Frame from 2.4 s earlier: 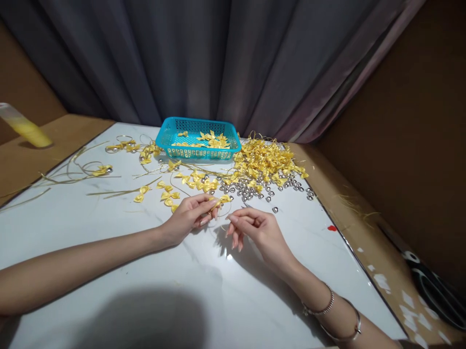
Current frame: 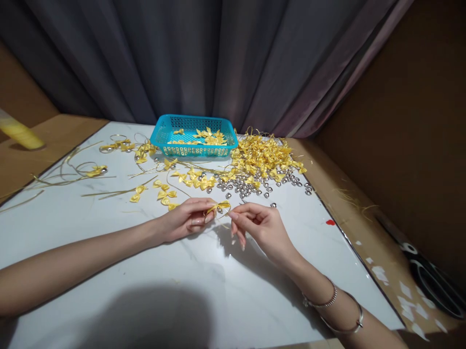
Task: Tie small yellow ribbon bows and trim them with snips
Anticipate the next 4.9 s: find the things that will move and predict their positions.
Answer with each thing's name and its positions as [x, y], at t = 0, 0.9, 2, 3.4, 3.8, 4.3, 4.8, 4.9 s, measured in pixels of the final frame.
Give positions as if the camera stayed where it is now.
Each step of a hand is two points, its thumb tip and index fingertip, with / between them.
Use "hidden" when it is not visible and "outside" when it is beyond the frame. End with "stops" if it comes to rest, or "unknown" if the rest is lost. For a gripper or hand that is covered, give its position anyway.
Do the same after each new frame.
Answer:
yellow ribbon bow with bell and gold cord: [221, 207] [220, 217] [221, 221] [217, 217] [218, 215] [219, 217] [219, 213] [220, 213]
left hand: [217, 205]/[211, 214] [216, 214]/[209, 222] [217, 219]/[211, 225] [215, 213]/[206, 221] [215, 211]/[207, 218] [216, 214]/[209, 221] stops
right hand: [230, 214]/[230, 221] [228, 221]/[228, 231] [223, 226]/[229, 234] [223, 222]/[225, 231] [222, 219]/[225, 229] [221, 222]/[225, 232] [223, 221]/[225, 220] [223, 221]/[227, 220]

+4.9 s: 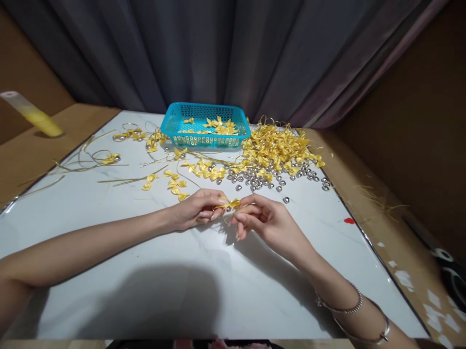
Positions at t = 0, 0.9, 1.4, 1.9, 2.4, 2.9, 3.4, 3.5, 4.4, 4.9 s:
yellow ribbon bow with bell and gold cord: [231, 205] [231, 195] [230, 202] [227, 207] [230, 210] [235, 214] [236, 216] [237, 217] [234, 213] [235, 213]
left hand: [227, 202]/[221, 209] [229, 195]/[224, 206] [229, 205]/[230, 211] [229, 211]/[227, 219] [230, 208]/[228, 217] [233, 214]/[230, 223] [234, 216]/[233, 224] [234, 215]/[232, 224] [233, 216]/[232, 221] [233, 211]/[230, 225]
right hand: [235, 213]/[238, 212] [239, 206]/[248, 193] [234, 208]/[240, 216] [234, 208]/[238, 220] [265, 194]/[267, 215] [283, 174]/[271, 190] [261, 188]/[253, 189] [264, 186]/[255, 182] [241, 214]/[235, 209] [243, 214]/[237, 211]

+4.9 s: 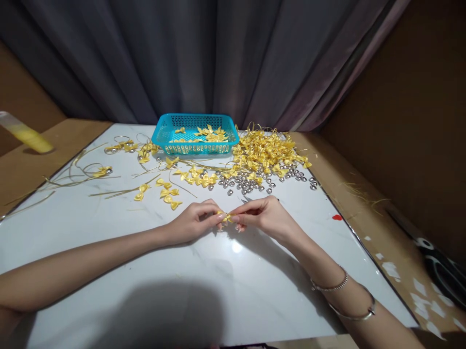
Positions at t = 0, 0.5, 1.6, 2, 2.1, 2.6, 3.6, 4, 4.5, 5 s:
yellow ribbon bow with bell and gold cord: [226, 217] [228, 218] [225, 210] [225, 209] [225, 208] [225, 207] [222, 203] stops
left hand: [223, 216]/[222, 229] [223, 215]/[222, 229] [222, 209]/[222, 222] [222, 207]/[223, 220] [222, 208]/[223, 220] [221, 206]/[223, 219] [218, 203]/[219, 215] [219, 199]/[220, 212] [219, 201]/[219, 213] [220, 201]/[214, 215]
right hand: [233, 218]/[227, 215] [238, 205]/[233, 207] [233, 217]/[229, 226] [233, 219]/[231, 231] [233, 218]/[230, 231] [233, 217]/[235, 232] [226, 211]/[226, 226] [230, 211]/[227, 222] stops

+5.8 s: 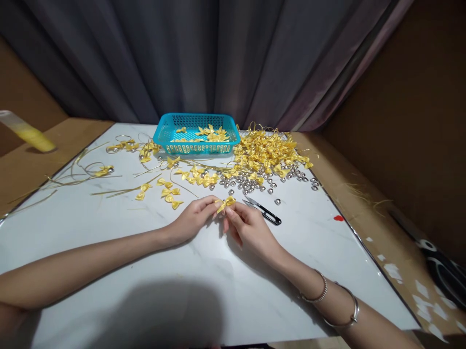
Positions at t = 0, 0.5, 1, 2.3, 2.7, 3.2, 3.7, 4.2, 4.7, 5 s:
yellow ribbon bow with bell and gold cord: [225, 204] [224, 203] [228, 210] [226, 222] [223, 222] [230, 229] [225, 222] [224, 221] [224, 228] [227, 223]
left hand: [221, 202]/[214, 216] [221, 201]/[211, 214] [224, 208]/[220, 221] [226, 216]/[224, 227] [225, 218]/[224, 227] [227, 225]/[225, 234] [225, 218]/[221, 229] [225, 213]/[223, 229] [228, 220]/[224, 236] [227, 216]/[225, 231]
right hand: [226, 209]/[227, 227] [225, 213]/[222, 227] [233, 201]/[237, 207] [224, 209]/[236, 221] [226, 207]/[236, 223] [250, 186]/[250, 202] [232, 223]/[228, 225] [232, 220]/[229, 221] [233, 230]/[227, 230] [234, 226]/[229, 225]

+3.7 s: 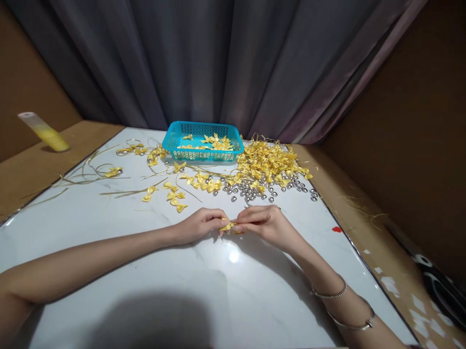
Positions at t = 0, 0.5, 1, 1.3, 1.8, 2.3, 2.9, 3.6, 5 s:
yellow ribbon bow with bell and gold cord: [229, 227] [228, 225] [227, 232] [230, 228] [229, 232] [232, 231] [231, 216] [234, 209] [235, 210]
left hand: [229, 222]/[224, 233] [229, 217]/[226, 233] [231, 225]/[227, 240] [230, 221]/[228, 235] [230, 223]/[227, 237] [231, 226]/[227, 237] [228, 213]/[229, 225] [231, 209]/[233, 221] [235, 215]/[234, 221]
right hand: [235, 227]/[231, 229] [236, 225]/[233, 225] [235, 235]/[230, 235] [237, 230]/[233, 230] [237, 231]/[231, 232] [238, 229]/[232, 230] [249, 198]/[244, 196] [231, 212]/[230, 220] [235, 221]/[234, 237]

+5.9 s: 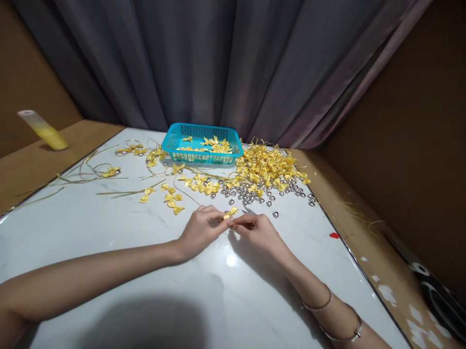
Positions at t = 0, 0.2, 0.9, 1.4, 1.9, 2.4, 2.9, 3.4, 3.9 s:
yellow ribbon bow with bell and gold cord: [230, 213] [230, 213] [229, 219] [231, 221] [232, 222] [232, 223] [231, 222] [231, 216] [231, 217]
left hand: [228, 219]/[230, 224] [229, 218]/[231, 224] [228, 222]/[230, 229] [231, 224]/[230, 234] [231, 225]/[230, 235] [231, 227]/[231, 237] [231, 226]/[231, 234] [229, 221]/[231, 228] [228, 222]/[229, 230]
right hand: [234, 225]/[228, 227] [238, 220]/[231, 223] [236, 221]/[232, 221] [240, 218]/[235, 222] [241, 221]/[236, 225] [240, 219]/[233, 223] [243, 225]/[232, 225] [237, 220]/[237, 224] [237, 227]/[236, 236]

